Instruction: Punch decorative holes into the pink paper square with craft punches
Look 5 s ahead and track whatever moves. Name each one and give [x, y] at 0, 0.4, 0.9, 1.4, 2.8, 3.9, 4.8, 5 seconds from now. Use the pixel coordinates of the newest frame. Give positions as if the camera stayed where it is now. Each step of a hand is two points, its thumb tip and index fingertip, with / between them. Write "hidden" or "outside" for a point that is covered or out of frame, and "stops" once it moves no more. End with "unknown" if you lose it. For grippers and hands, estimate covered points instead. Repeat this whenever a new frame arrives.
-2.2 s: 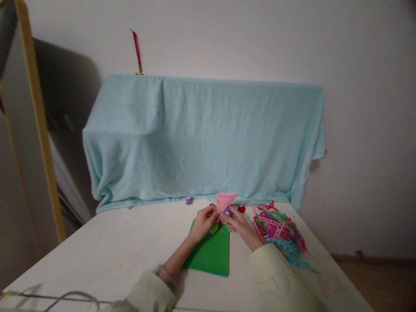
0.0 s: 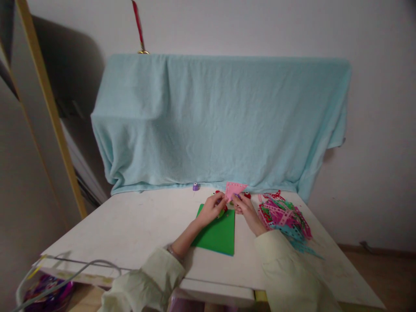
pink paper square: [234, 190] [233, 190] [233, 191] [232, 194] [226, 198] [225, 203] stops
right hand: [233, 196]/[235, 202] [233, 195]/[233, 199] [233, 196]/[233, 200] [232, 198]/[232, 202] [233, 195]/[232, 204] [231, 196]/[229, 203] [234, 195]/[233, 201] [241, 191]/[237, 200]

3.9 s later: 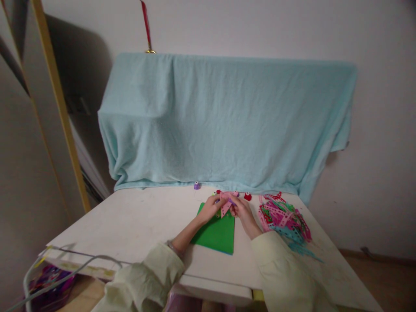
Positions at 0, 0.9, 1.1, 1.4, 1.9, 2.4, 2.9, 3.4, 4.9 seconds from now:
pink paper square: [226, 203] [227, 203] [228, 203] [226, 197] [214, 190] [214, 189] [218, 189] [220, 190] [273, 193]
purple craft punch: [231, 202] [234, 202] [240, 198] [246, 195] [249, 194] [249, 195] [255, 196] [241, 196] [279, 197]
left hand: [227, 198]/[228, 205] [228, 200]/[229, 206] [227, 199]/[228, 206] [226, 196]/[227, 201] [213, 187]/[218, 190] [215, 189]/[214, 183] [219, 193]/[215, 186] [219, 193]/[217, 191] [222, 197]/[224, 195]
right hand: [232, 196]/[230, 203] [235, 194]/[234, 201] [242, 191]/[238, 199] [248, 188]/[242, 194] [251, 188]/[247, 194] [252, 190]/[248, 194] [257, 190]/[256, 206] [245, 191]/[242, 198] [278, 193]/[279, 189]

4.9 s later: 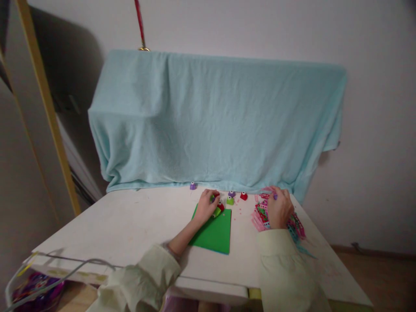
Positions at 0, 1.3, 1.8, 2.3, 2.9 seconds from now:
pink paper square: [269, 192] [270, 191] [264, 198] stops
purple craft punch: [275, 196] [280, 198] [279, 196] [280, 195] [250, 229]
right hand: [274, 193]/[274, 188] [270, 192]/[272, 195] [274, 193]/[287, 189] [280, 188]/[281, 182] [251, 236]/[246, 230]

